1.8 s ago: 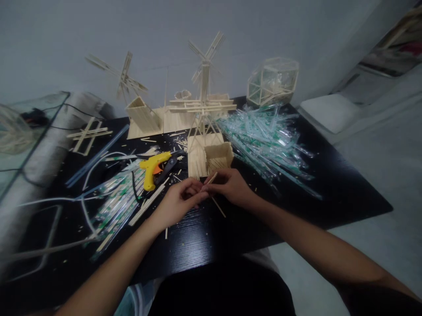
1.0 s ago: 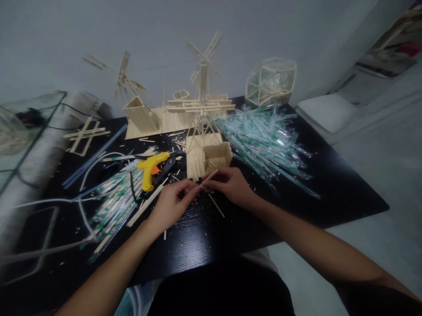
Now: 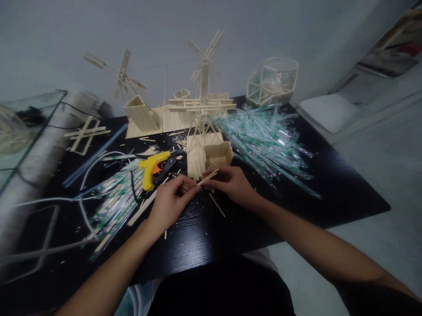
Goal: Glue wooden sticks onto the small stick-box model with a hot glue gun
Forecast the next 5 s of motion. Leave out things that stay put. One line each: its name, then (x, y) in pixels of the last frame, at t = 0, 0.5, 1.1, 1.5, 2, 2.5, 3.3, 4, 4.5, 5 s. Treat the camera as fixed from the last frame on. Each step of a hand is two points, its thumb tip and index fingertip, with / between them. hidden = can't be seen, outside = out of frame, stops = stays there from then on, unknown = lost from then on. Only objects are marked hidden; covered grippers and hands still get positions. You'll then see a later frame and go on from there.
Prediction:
short wooden stick: (208, 177) (207, 177) (206, 175) (206, 175) (207, 175) (206, 176) (203, 180) (197, 180) (195, 179) (191, 177)
short thin wooden stick: hidden hidden hidden hidden hidden hidden (203, 191) (205, 188) (206, 185) (208, 184)

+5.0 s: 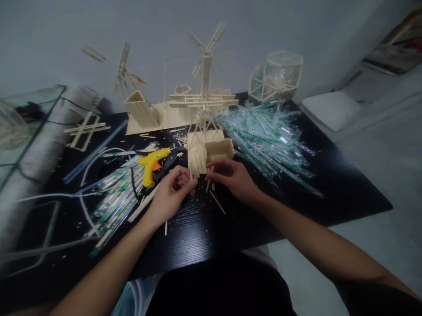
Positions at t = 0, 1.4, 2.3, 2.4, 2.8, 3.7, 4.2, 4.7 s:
short wooden stick: (191, 174) (178, 163) (204, 181) stops
short thin wooden stick: (209, 181) (207, 182) (204, 194) stops
left hand: (200, 180)/(192, 180) (179, 167)/(179, 174) (197, 181)/(197, 178) (199, 183)/(198, 181) (198, 183)/(198, 181) (196, 181)/(198, 180) (194, 181)/(201, 177) (199, 185)/(202, 184)
right hand: (207, 178)/(207, 169) (205, 176)/(211, 174) (199, 189)/(201, 179) (200, 187)/(200, 183) (200, 184)/(202, 182) (201, 180)/(205, 183) (201, 185)/(202, 179) (202, 186)/(201, 188)

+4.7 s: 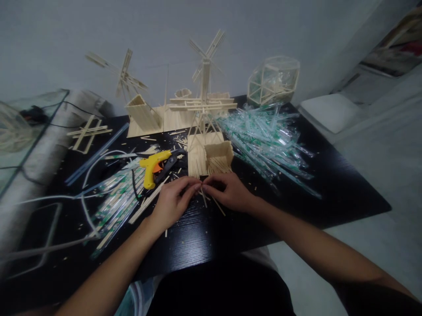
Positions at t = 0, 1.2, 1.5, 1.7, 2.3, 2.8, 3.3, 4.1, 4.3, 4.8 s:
left hand: (199, 186)/(202, 185) (198, 185)/(199, 183) (199, 187)/(200, 186) (199, 187)/(200, 185) (195, 181)/(196, 180) (200, 186)/(200, 186) (188, 175)/(186, 174) (200, 185)/(197, 199) (202, 184)/(195, 200) (196, 181)/(189, 197)
right hand: (202, 188)/(201, 189) (201, 187)/(200, 187) (203, 188)/(202, 190) (204, 187)/(204, 189) (203, 182)/(201, 183) (204, 188)/(205, 190) (215, 173)/(219, 185) (200, 190)/(202, 198) (199, 193)/(201, 200) (202, 189)/(203, 198)

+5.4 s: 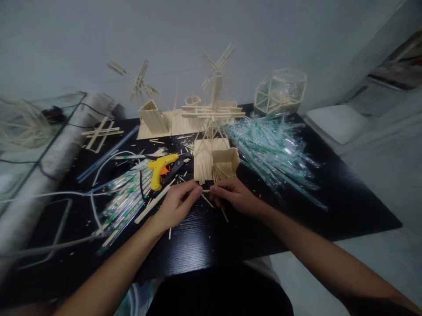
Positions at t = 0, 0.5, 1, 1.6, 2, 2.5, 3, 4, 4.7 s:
left hand: (201, 188)/(195, 201) (204, 192)/(202, 202) (203, 191)/(200, 202) (203, 190)/(199, 204) (206, 195)/(206, 207) (200, 190)/(198, 201) (207, 194)/(204, 206) (199, 187)/(188, 203) (204, 194)/(202, 206)
right hand: (210, 188)/(213, 202) (207, 193)/(209, 206) (208, 193)/(208, 207) (209, 197)/(206, 207) (206, 196)/(211, 211) (209, 195)/(205, 209) (204, 197)/(210, 209) (207, 193)/(214, 207) (204, 197)/(208, 209)

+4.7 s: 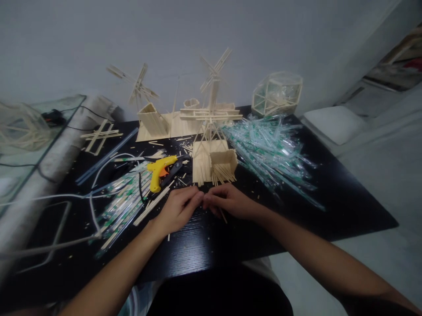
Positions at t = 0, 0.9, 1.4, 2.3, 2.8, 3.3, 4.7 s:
short wooden stick: (204, 195) (202, 190) (202, 193) (202, 193) (186, 183) (186, 182) (199, 189)
left hand: (202, 195)/(201, 208) (194, 184)/(187, 200) (197, 189)/(192, 203) (195, 187)/(186, 202) (176, 175)/(170, 192) (177, 175)/(174, 193) (192, 183)/(188, 197)
right hand: (203, 198)/(206, 210) (208, 189)/(215, 204) (206, 194)/(211, 207) (206, 192)/(209, 205) (212, 183)/(214, 193) (209, 196)/(210, 189) (206, 192)/(201, 195)

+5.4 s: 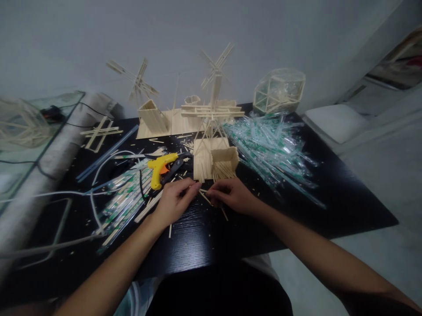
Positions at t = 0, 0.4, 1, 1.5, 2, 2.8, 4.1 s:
left hand: (199, 186)/(195, 198) (201, 188)/(195, 200) (197, 183)/(187, 200) (201, 184)/(193, 201) (205, 183)/(203, 194) (196, 177)/(195, 187) (201, 181)/(201, 188)
right hand: (205, 193)/(210, 199) (204, 197)/(212, 204) (207, 196)/(208, 205) (206, 212)/(209, 216) (206, 205)/(211, 213) (205, 197)/(207, 198) (206, 199)/(201, 206)

